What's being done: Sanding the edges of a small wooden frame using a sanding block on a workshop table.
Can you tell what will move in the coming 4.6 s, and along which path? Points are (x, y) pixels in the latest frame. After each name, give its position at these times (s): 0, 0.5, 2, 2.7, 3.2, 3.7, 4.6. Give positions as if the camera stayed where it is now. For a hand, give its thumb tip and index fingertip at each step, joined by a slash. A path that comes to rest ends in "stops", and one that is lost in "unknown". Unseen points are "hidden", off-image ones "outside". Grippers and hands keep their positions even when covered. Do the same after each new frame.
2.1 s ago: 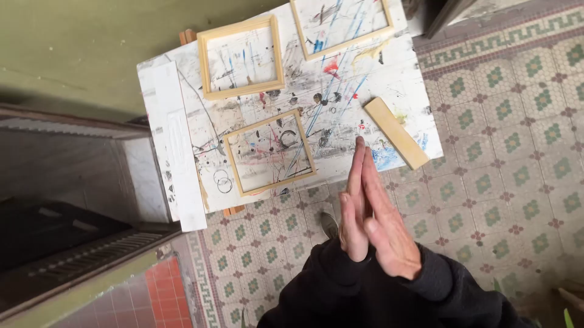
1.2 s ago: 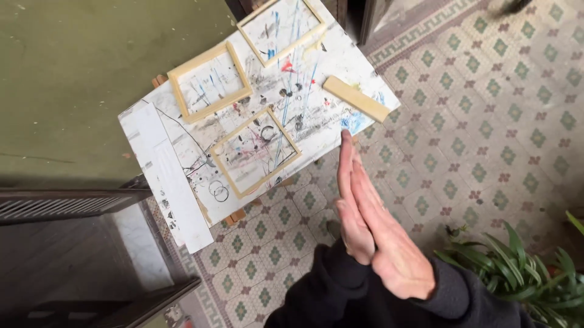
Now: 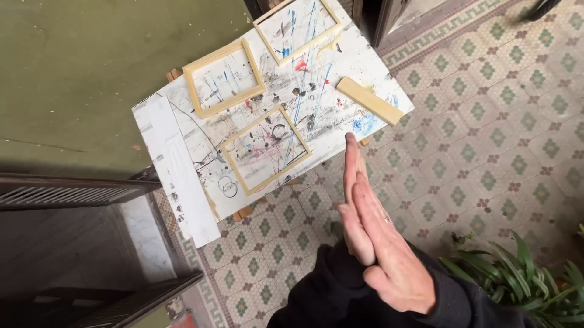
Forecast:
left hand: (349, 205)/(344, 145) (383, 209)/(367, 151) (366, 186)/(373, 180) (348, 176)/(358, 167) (354, 178)/(362, 167) (355, 180)/(362, 170) (369, 182)/(375, 170)
right hand: (382, 256)/(361, 164) (398, 224)/(383, 147) (419, 165)/(410, 168) (419, 162)/(403, 169) (432, 156)/(420, 183) (435, 156)/(425, 179) (453, 163)/(439, 188)

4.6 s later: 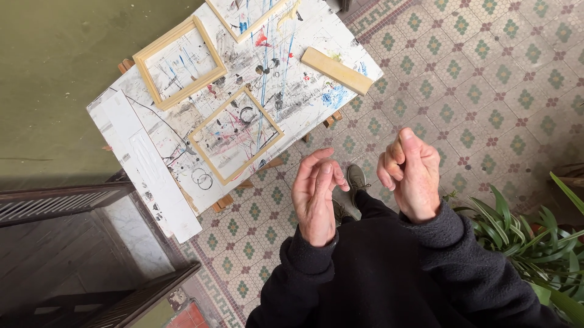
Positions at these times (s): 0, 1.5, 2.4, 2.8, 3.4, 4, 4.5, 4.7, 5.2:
tan sanding block: (337, 71) (337, 71) (337, 71) (337, 71) (337, 71) (337, 71) (337, 71) (325, 83) (299, 124)
small thin wooden frame: (236, 135) (236, 135) (236, 135) (236, 135) (236, 135) (236, 135) (236, 135) (236, 135) (223, 136)
left hand: (325, 166)/(332, 152) (402, 159)/(415, 188) (378, 166)/(391, 141) (418, 184)/(405, 133) (368, 149)/(364, 111) (348, 151)/(334, 139) (294, 184)/(290, 175) (268, 172)/(261, 165) (261, 160)/(260, 152)
right hand: (411, 135)/(399, 162) (394, 176)/(409, 205) (413, 170)/(403, 160) (493, 175)/(398, 126) (478, 191)/(388, 142) (347, 187)/(339, 122) (315, 107)/(314, 82) (321, 101)/(319, 84) (299, 132)/(291, 119)

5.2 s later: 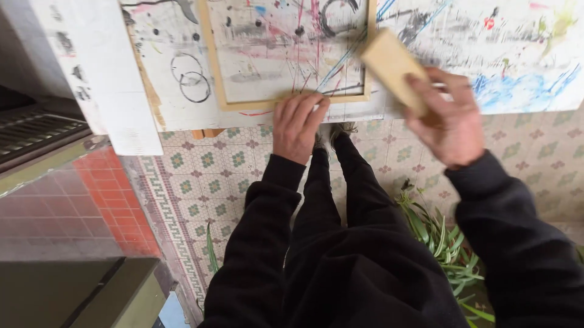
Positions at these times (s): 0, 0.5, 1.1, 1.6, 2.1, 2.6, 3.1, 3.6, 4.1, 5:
tan sanding block: (403, 75) (417, 51) (407, 48) (376, 73) (384, 58) (388, 78) (382, 88) (368, 94) (357, 97) (390, 57)
small thin wooden frame: (290, 38) (292, 49) (298, 34) (293, 49) (295, 54) (296, 53) (294, 35) (290, 30) (293, 40) (295, 29)
left hand: (318, 113)/(325, 99) (368, 114)/(357, 93) (363, 119)/(365, 114) (340, 126)/(330, 103) (329, 126)/(327, 107) (322, 110)/(327, 101) (324, 103)/(331, 96) (326, 104)/(330, 98) (326, 114)/(332, 108) (318, 103)/(327, 96)
right hand: (410, 108)/(419, 78) (414, 85)/(419, 60) (407, 85)/(419, 56) (382, 115)/(381, 93) (382, 116)/(381, 98) (375, 117)/(378, 92) (384, 120)/(385, 89) (375, 123)/(374, 95) (374, 131)/(371, 104) (374, 106)/(376, 71)

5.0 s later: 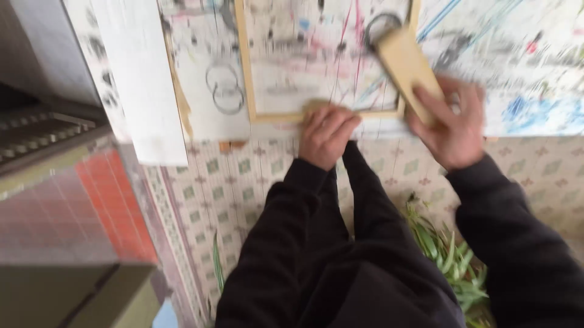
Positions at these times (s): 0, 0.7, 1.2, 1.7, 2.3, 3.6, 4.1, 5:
tan sanding block: (412, 77) (399, 102) (395, 112) (384, 109) (412, 87) (409, 97) (401, 104) (411, 73)
right hand: (399, 123)/(405, 91) (403, 124)/(404, 96) (400, 131)/(401, 106) (398, 136)/(403, 110) (407, 123)/(407, 94) (408, 126)/(411, 98) (390, 123)/(393, 89) (400, 128)/(409, 99)

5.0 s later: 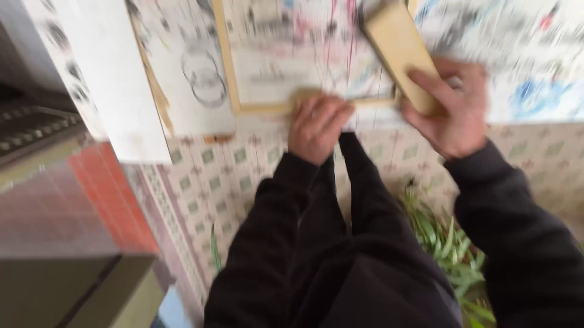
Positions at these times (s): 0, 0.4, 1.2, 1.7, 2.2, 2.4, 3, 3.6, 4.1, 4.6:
tan sanding block: (406, 58) (393, 93) (407, 97) (407, 94) (484, 148) (467, 162) (510, 152) (377, 78) (401, 63) (399, 66)
small thin wooden frame: (315, 38) (308, 17) (319, 31) (311, 27) (314, 22) (312, 24) (342, 20) (321, 34) (321, 35) (327, 33)
left hand: (339, 116)/(348, 107) (341, 109)/(350, 99) (340, 111)/(349, 101) (338, 108)/(348, 99) (356, 115)/(364, 101) (388, 128)/(392, 103) (413, 82)/(409, 43) (353, 113)/(360, 99) (352, 116)/(357, 109) (350, 112)/(353, 107)
right hand: (396, 119)/(404, 87) (403, 126)/(405, 93) (410, 130)/(407, 97) (408, 127)/(405, 96) (466, 181)/(489, 160) (455, 186)/(475, 165) (489, 182)/(517, 157) (385, 120)/(390, 96) (398, 129)/(399, 101) (393, 127)/(393, 101)

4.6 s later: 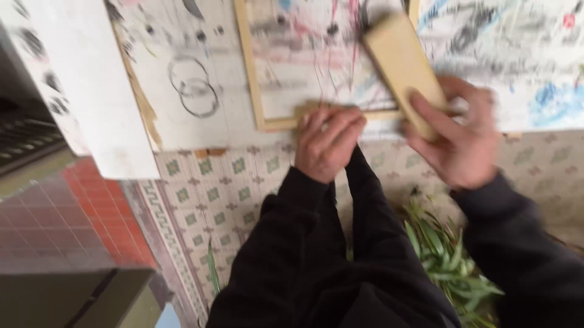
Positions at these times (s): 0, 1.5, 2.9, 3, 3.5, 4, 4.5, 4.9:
tan sanding block: (408, 76) (404, 71) (394, 108) (412, 67) (411, 83) (418, 85) (409, 91) (386, 115)
left hand: (354, 126)/(358, 121) (353, 135)/(359, 128) (356, 128)/(362, 120) (354, 127)/(360, 120) (350, 136)/(357, 128) (353, 127)/(362, 119) (348, 136)/(357, 127) (355, 134)/(364, 124)
right hand: (402, 142)/(402, 113) (395, 141)/(394, 112) (413, 140)/(413, 112) (403, 131)/(405, 102) (402, 141)/(406, 113) (409, 136)/(411, 110) (404, 143)/(403, 115) (416, 145)/(410, 120)

